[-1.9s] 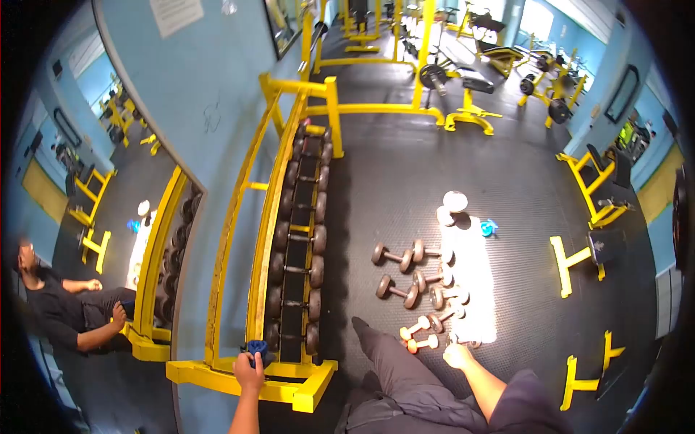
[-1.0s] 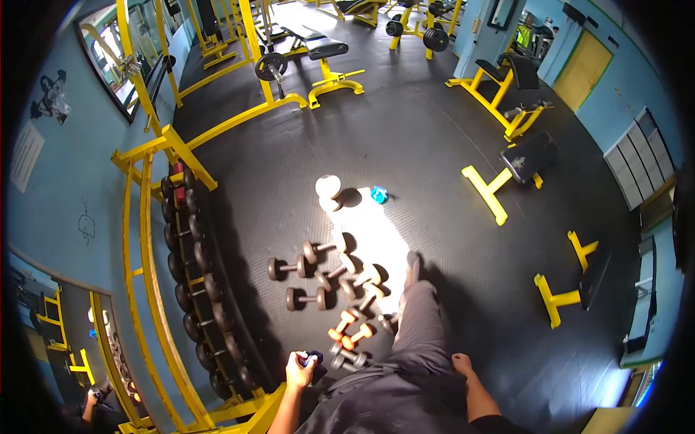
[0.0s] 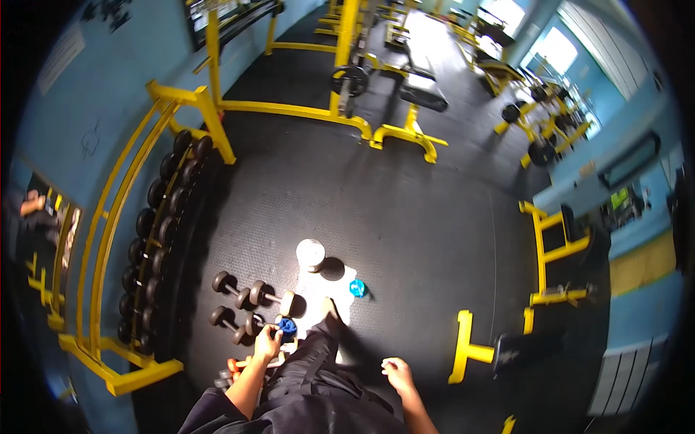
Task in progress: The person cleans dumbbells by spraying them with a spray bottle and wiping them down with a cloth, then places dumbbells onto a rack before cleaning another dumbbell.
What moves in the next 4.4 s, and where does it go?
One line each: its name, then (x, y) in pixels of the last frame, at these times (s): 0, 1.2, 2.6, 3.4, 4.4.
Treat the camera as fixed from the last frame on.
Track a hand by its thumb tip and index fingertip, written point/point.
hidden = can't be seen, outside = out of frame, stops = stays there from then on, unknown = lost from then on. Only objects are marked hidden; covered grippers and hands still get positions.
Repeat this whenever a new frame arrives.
blue and grey cloth: (285, 325) (351, 203) (300, 228) (316, 215) (315, 237)
blue spray bottle: (357, 288) (357, 288) (340, 269) (347, 249) (333, 276)
left hand: (281, 331)/(276, 329) (355, 207)/(346, 201) (334, 268)/(330, 279) (341, 245)/(336, 250) (341, 275)/(339, 278)
right hand: (384, 364)/(382, 363) (358, 204)/(352, 203) (291, 214)/(291, 220) (309, 198)/(308, 204) (319, 230)/(311, 228)

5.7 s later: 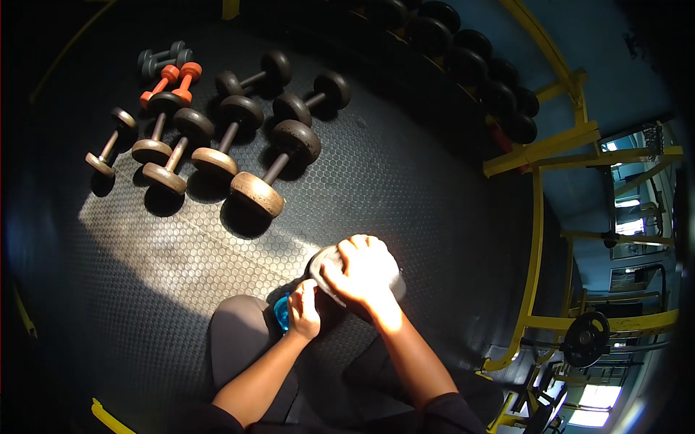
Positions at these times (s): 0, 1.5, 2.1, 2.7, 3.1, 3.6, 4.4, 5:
blue and grey cloth: (364, 271) (373, 273) (393, 277) (391, 275) (391, 275) (401, 281) (418, 293) (500, 341)
large metal dumbbell with embossed lettering: (342, 278) (354, 280) (369, 272) (380, 224) (378, 210) (379, 214) (366, 251) (366, 251)
left hand: (309, 291)/(318, 283) (338, 304)/(318, 270) (378, 309)/(380, 270) (388, 201)/(403, 183) (346, 236)/(360, 208) (377, 250)/(375, 246) (405, 294)/(396, 281) (302, 307)/(289, 301)
right hand: (333, 263)/(348, 254) (362, 306)/(355, 282) (409, 283)/(401, 278) (411, 281)/(405, 284) (381, 268)/(396, 243) (376, 257)/(384, 244) (427, 281)/(437, 264) (546, 316)/(550, 296)

